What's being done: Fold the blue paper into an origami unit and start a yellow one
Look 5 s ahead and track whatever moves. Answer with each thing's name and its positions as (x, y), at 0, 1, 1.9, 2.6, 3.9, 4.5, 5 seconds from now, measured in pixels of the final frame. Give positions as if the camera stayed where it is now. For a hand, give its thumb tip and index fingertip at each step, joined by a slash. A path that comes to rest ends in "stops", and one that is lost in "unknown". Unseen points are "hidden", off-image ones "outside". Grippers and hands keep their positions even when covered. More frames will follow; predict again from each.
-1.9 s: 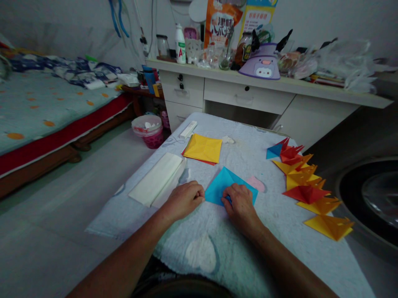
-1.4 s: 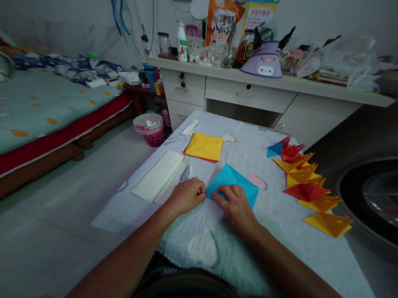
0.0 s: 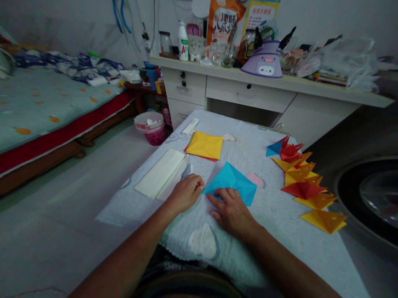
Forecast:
right hand: (210, 212)/(207, 196) (206, 220)/(205, 196) (205, 219)/(204, 196) (204, 220)/(204, 196) (209, 221)/(210, 199) (235, 230)/(236, 207) (247, 232)/(247, 211)

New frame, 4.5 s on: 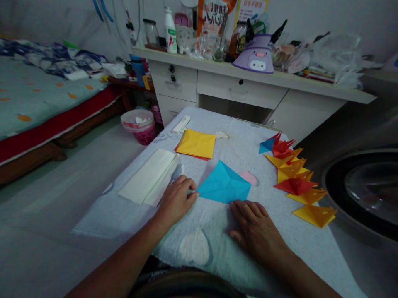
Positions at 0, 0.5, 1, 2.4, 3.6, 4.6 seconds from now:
left hand: (195, 193)/(195, 192) (194, 193)/(195, 192) (195, 191)/(198, 190) (204, 204)/(209, 203) (203, 197)/(201, 199) (198, 199)/(212, 200)
right hand: (229, 230)/(229, 207) (240, 232)/(240, 210) (240, 204)/(240, 202) (238, 208)/(232, 204) (233, 193)/(237, 196) (225, 218)/(221, 201)

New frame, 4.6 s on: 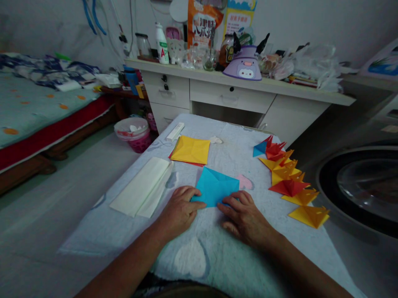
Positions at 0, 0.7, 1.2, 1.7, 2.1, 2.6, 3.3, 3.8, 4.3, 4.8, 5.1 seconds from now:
left hand: (194, 207)/(209, 207) (193, 210)/(203, 199) (194, 210)/(202, 201) (198, 210)/(208, 204) (208, 223)/(213, 224) (211, 219)/(210, 218) (204, 212)/(210, 212) (203, 203)/(197, 207) (199, 200)/(197, 198) (210, 215)/(217, 212) (211, 217)/(217, 212)
right hand: (222, 225)/(217, 207) (240, 210)/(237, 204) (235, 202)/(231, 190) (244, 209)/(240, 204) (241, 214)/(238, 207) (234, 212)/(229, 206) (230, 208)/(222, 208) (229, 203)/(228, 204) (227, 201)/(230, 204) (227, 200)/(230, 204) (232, 202)/(233, 203)

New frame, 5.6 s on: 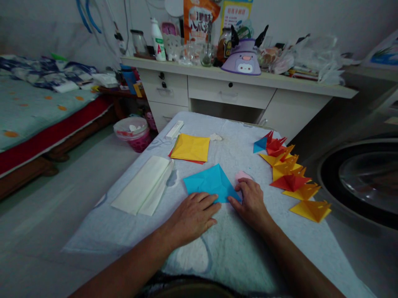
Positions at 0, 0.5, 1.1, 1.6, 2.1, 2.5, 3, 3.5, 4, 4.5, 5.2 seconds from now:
blue origami paper: (210, 183) (211, 183) (210, 184) (211, 185) (211, 185) (211, 186) (213, 186) (211, 189) (212, 179) (215, 175) (214, 180)
left hand: (215, 223)/(221, 207) (215, 223)/(222, 205) (207, 220)/(211, 206) (191, 218)/(197, 208) (189, 217)/(196, 210) (185, 215)/(193, 208) (193, 181)/(201, 172) (194, 180)/(199, 170) (192, 180)/(199, 169) (199, 182)/(208, 176) (194, 187)/(208, 184)
right hand: (230, 197)/(235, 191) (227, 198)/(238, 185) (238, 198)/(243, 182) (240, 197)/(243, 182) (243, 197)/(244, 182) (248, 188)/(243, 186) (238, 201)/(235, 191) (238, 199)/(234, 190) (237, 198)/(231, 190) (229, 205)/(220, 188) (238, 195)/(234, 195)

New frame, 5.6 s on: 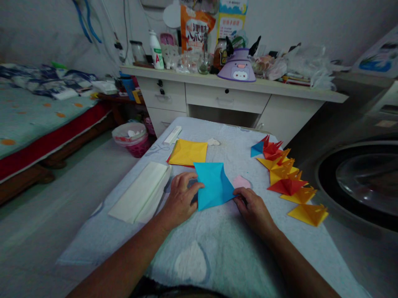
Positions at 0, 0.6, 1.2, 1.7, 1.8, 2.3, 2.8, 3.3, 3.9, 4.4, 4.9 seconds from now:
left hand: (193, 199)/(203, 188) (204, 209)/(208, 207) (212, 210)/(219, 205) (205, 200)/(202, 205) (205, 198)/(200, 203) (202, 198)/(206, 189) (202, 200)/(205, 201) (200, 202)/(203, 201) (224, 225)/(223, 204) stops

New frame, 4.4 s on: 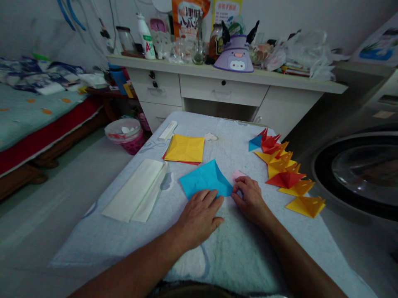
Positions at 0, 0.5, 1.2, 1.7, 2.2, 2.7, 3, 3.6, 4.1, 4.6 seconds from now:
left hand: (223, 219)/(224, 199) (223, 220)/(225, 198) (224, 221)/(225, 198) (225, 221)/(226, 199) (224, 220)/(225, 199) (223, 219)/(222, 198) (225, 220)/(226, 199) (224, 219)/(224, 197) (220, 217)/(222, 199) (190, 185)/(193, 174)
right hand: (233, 194)/(233, 193) (236, 194)/(234, 194) (228, 195)/(234, 192) (234, 191)/(236, 187) (240, 193)/(236, 191) (234, 193)/(232, 190) (233, 195)/(232, 191) (235, 191)/(233, 190) (247, 196)/(237, 187) (232, 196)/(229, 191)

